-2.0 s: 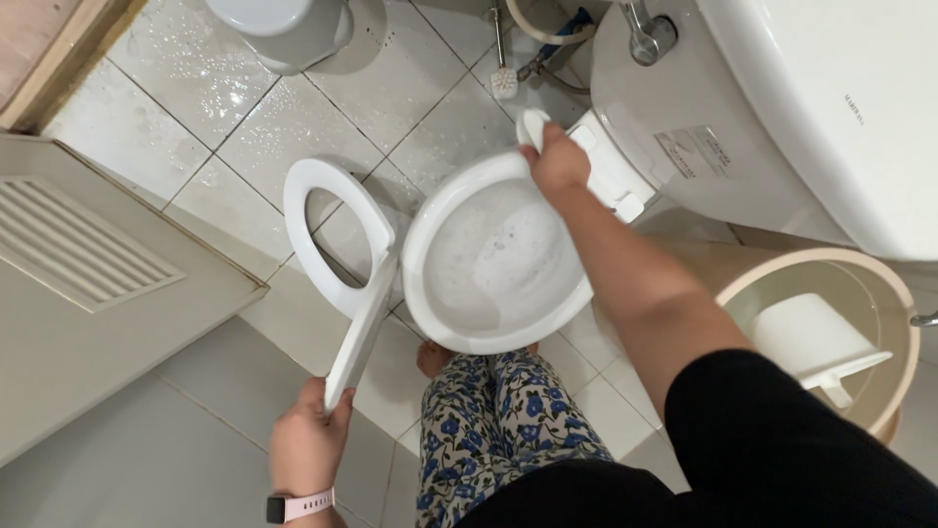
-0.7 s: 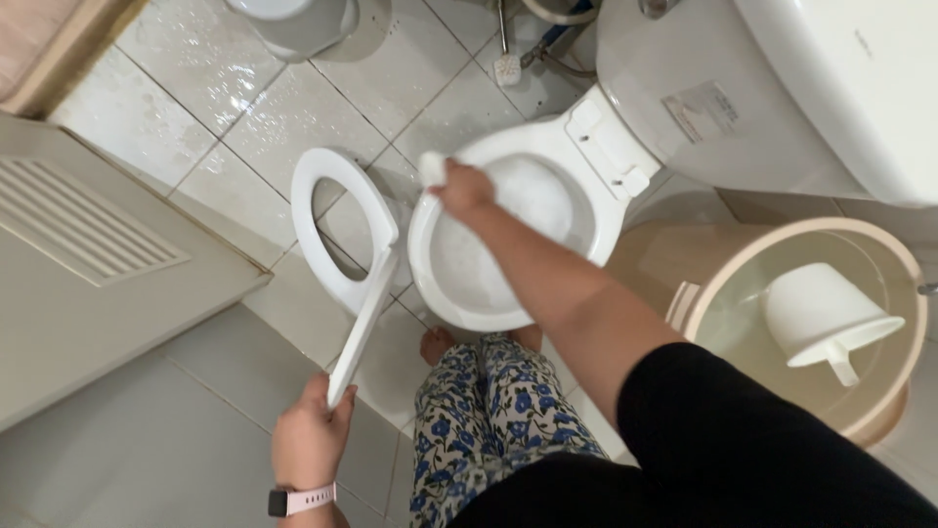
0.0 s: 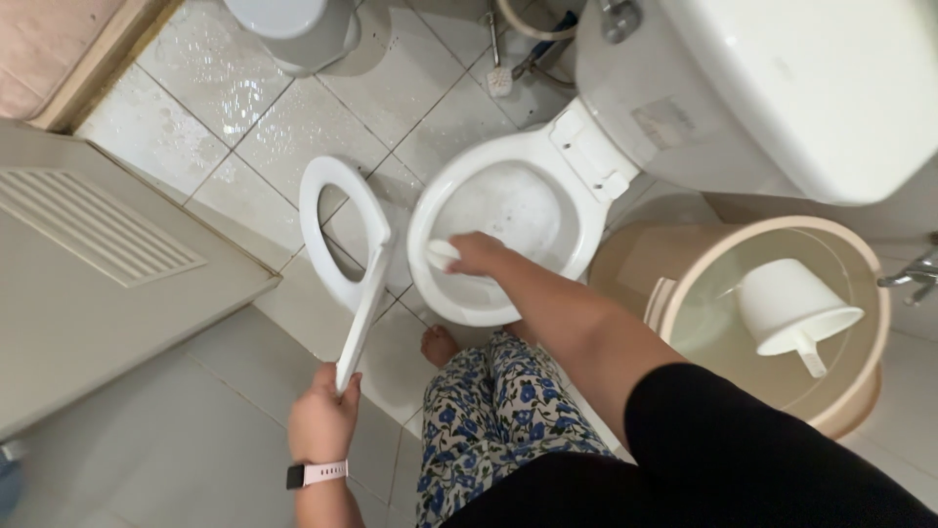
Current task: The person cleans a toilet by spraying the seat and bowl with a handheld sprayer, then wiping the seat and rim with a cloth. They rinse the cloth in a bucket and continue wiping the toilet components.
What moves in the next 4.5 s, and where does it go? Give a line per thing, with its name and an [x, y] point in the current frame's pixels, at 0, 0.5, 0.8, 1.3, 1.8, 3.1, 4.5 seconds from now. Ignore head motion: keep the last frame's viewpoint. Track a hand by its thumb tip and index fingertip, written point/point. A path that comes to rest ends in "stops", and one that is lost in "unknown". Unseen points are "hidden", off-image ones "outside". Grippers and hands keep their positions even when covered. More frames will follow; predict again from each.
white toilet seat with hinged lid: [356, 268] [361, 303] [374, 337] [369, 376] [360, 453] [334, 442] [377, 473]
white handheld sprayer with hose: hidden outside outside outside outside [630, 445] [638, 430]
left hand: [356, 374]/[338, 377] [354, 399]/[333, 401] [358, 411]/[329, 409] [349, 449]/[319, 456] [320, 517]/[286, 527] [303, 491]/[275, 477] [348, 518]/[327, 492]

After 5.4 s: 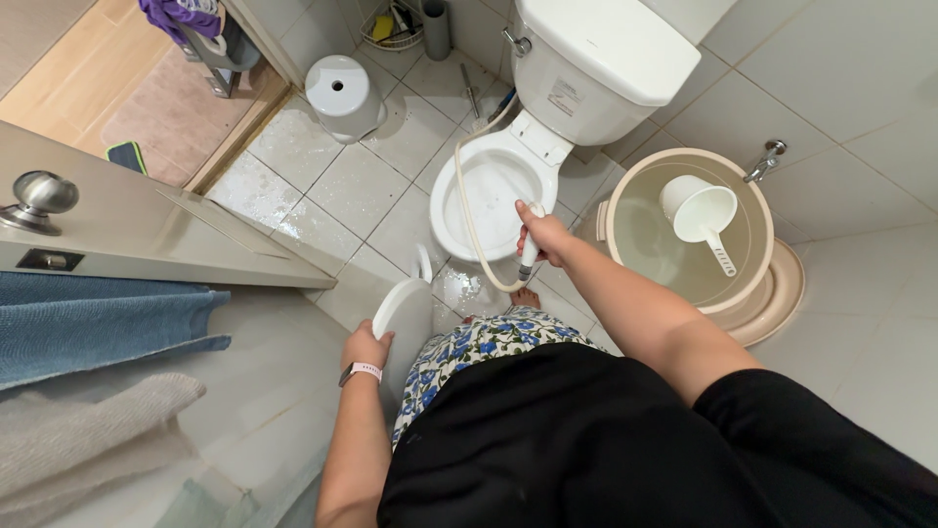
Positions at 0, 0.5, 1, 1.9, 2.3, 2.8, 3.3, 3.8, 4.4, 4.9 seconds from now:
white handheld sprayer with hose: [532, 239] [509, 241] [500, 256] [561, 173] [596, 180] [615, 168] [589, 228] [584, 227] [559, 222] [510, 224]
right hand: [517, 202]/[521, 231] [489, 252]/[523, 258] [484, 272]/[520, 269] [541, 156]/[548, 181] [587, 154]/[580, 184] [608, 143]/[599, 165] [607, 188]/[592, 214] [600, 185]/[587, 213] [551, 184]/[551, 214] [491, 232]/[519, 247]

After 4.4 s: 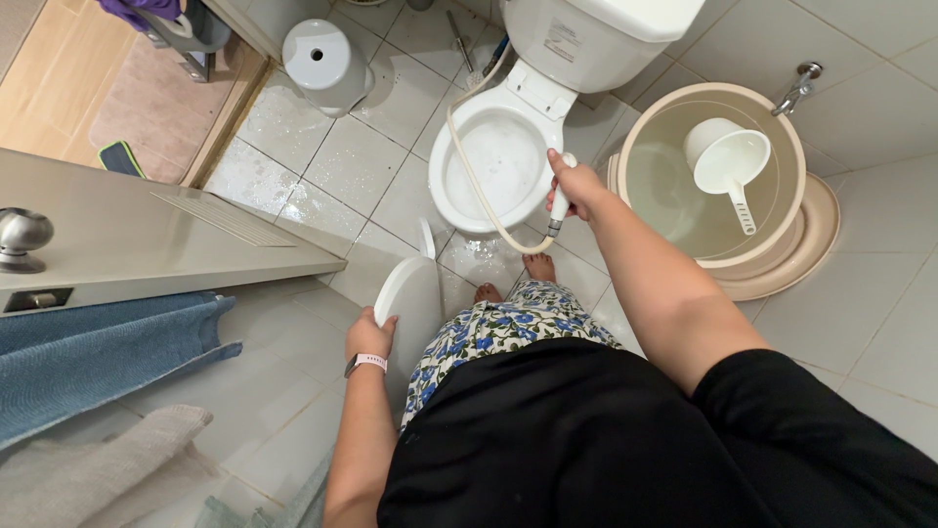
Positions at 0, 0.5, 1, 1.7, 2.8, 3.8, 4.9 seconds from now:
white toilet seat with hinged lid: [412, 295] [412, 294] [408, 296] [412, 293] [380, 201] [416, 218] [394, 225]
white handheld sprayer with hose: [563, 191] [507, 196] [506, 217] [569, 171] [456, 254] [493, 222] [492, 141]
left hand: [395, 318]/[376, 318] [395, 318]/[377, 315] [393, 318]/[375, 318] [396, 315]/[376, 315] [366, 221]/[349, 225] [396, 184]/[382, 187] [350, 213]/[341, 218]
right hand: [551, 149]/[554, 182] [491, 208]/[523, 220] [495, 231]/[521, 232] [558, 146]/[555, 174] [451, 291]/[458, 262] [492, 265]/[496, 236] [469, 175]/[490, 164]

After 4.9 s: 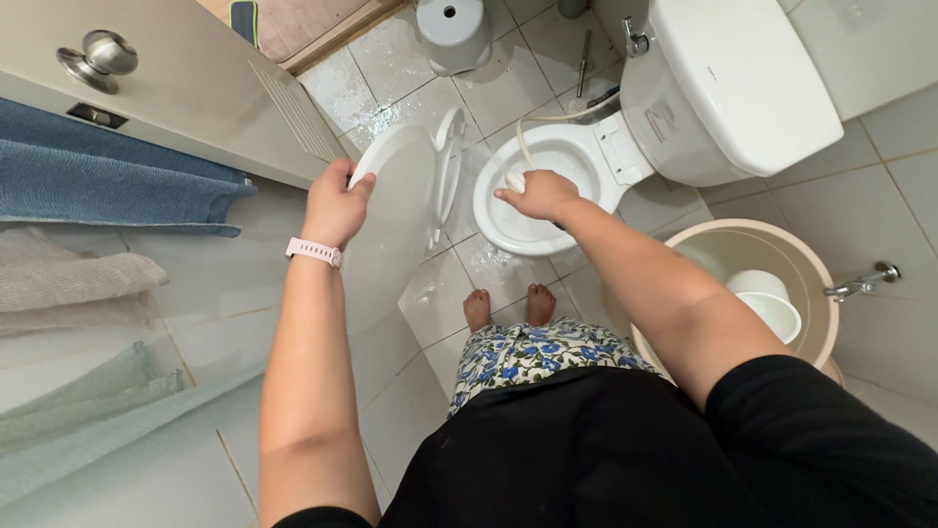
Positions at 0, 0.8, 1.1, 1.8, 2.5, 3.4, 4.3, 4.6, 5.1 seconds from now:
white toilet seat with hinged lid: [403, 205] [413, 221] [418, 212] [403, 154] [504, 99] [553, 185] [567, 173] [580, 188] [660, 138]
white handheld sprayer with hose: [517, 182] [900, 103] [825, 187] [858, 150] stops
left hand: [370, 176]/[362, 176] [383, 186]/[377, 191] [386, 177]/[381, 181] [273, 62]/[280, 63] outside [476, 139]/[464, 140] [531, 67]/[526, 52] [551, 99]/[585, 57] [596, 75]/[612, 42]
right hand: [497, 196]/[524, 194] outside/[900, 92] [848, 193]/[820, 172] [530, 219]/[557, 152] [589, 137]/[569, 129] [634, 209]/[615, 206] [622, 245]/[609, 239] [630, 260]/[625, 258] [717, 214]/[740, 206]

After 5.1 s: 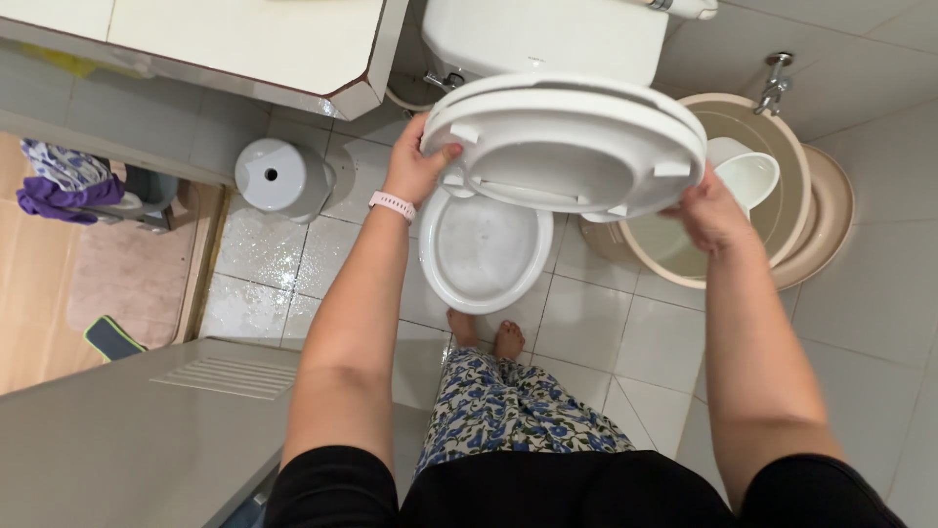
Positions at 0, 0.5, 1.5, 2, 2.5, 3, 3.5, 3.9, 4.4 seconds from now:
white toilet seat with hinged lid: [563, 151] [538, 130] [542, 126] [537, 130] [539, 123] [528, 124] stops
left hand: [463, 150]/[448, 115] [463, 118]/[440, 85] [466, 105]/[445, 74] [469, 112]/[449, 81] [472, 104]/[458, 63] [479, 121]/[482, 59] [473, 120]/[475, 62] [474, 125]/[475, 73] [474, 118]/[473, 63]
right hand: [673, 172]/[673, 142] [594, 151]/[620, 113] [584, 150]/[613, 114] [582, 157]/[611, 124] [582, 147]/[619, 101] [572, 147]/[608, 102] [564, 134]/[595, 92] [572, 143]/[594, 113] [572, 137]/[594, 105]

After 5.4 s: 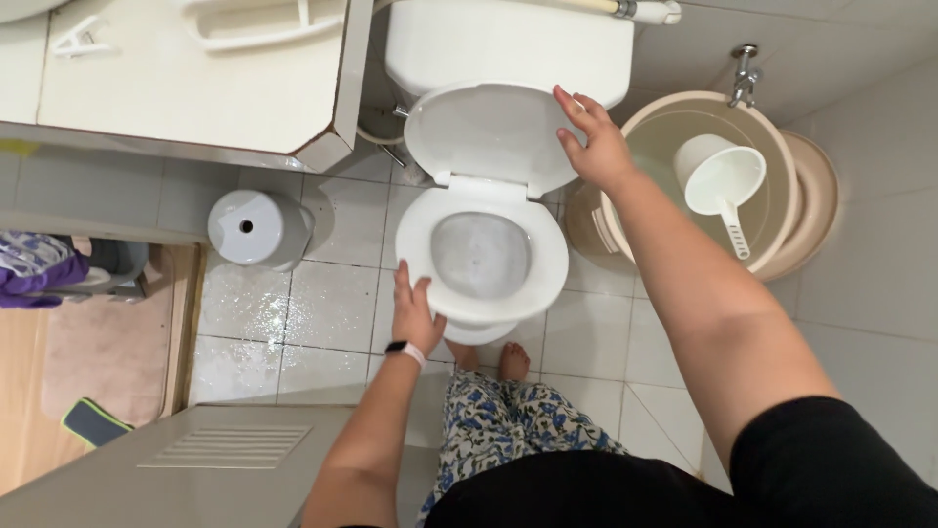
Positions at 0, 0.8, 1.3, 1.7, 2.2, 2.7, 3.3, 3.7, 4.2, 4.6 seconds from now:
white handheld sprayer with hose: [655, 12] [655, 12] [655, 12] [601, 128] [529, 283] [474, 362] [521, 378] [535, 364] [489, 296] [367, 275]
left hand: [438, 316]/[427, 279] [437, 334]/[434, 306] [420, 333]/[415, 313] [419, 307]/[414, 286] [406, 291]/[407, 296] [500, 264]/[510, 269] [359, 269]/[370, 284] [260, 331]/[279, 343] [302, 220]/[312, 232] [282, 184]/[285, 191]
right hand: [560, 134]/[556, 90] [586, 122]/[565, 96] outside/[674, 22] unknown

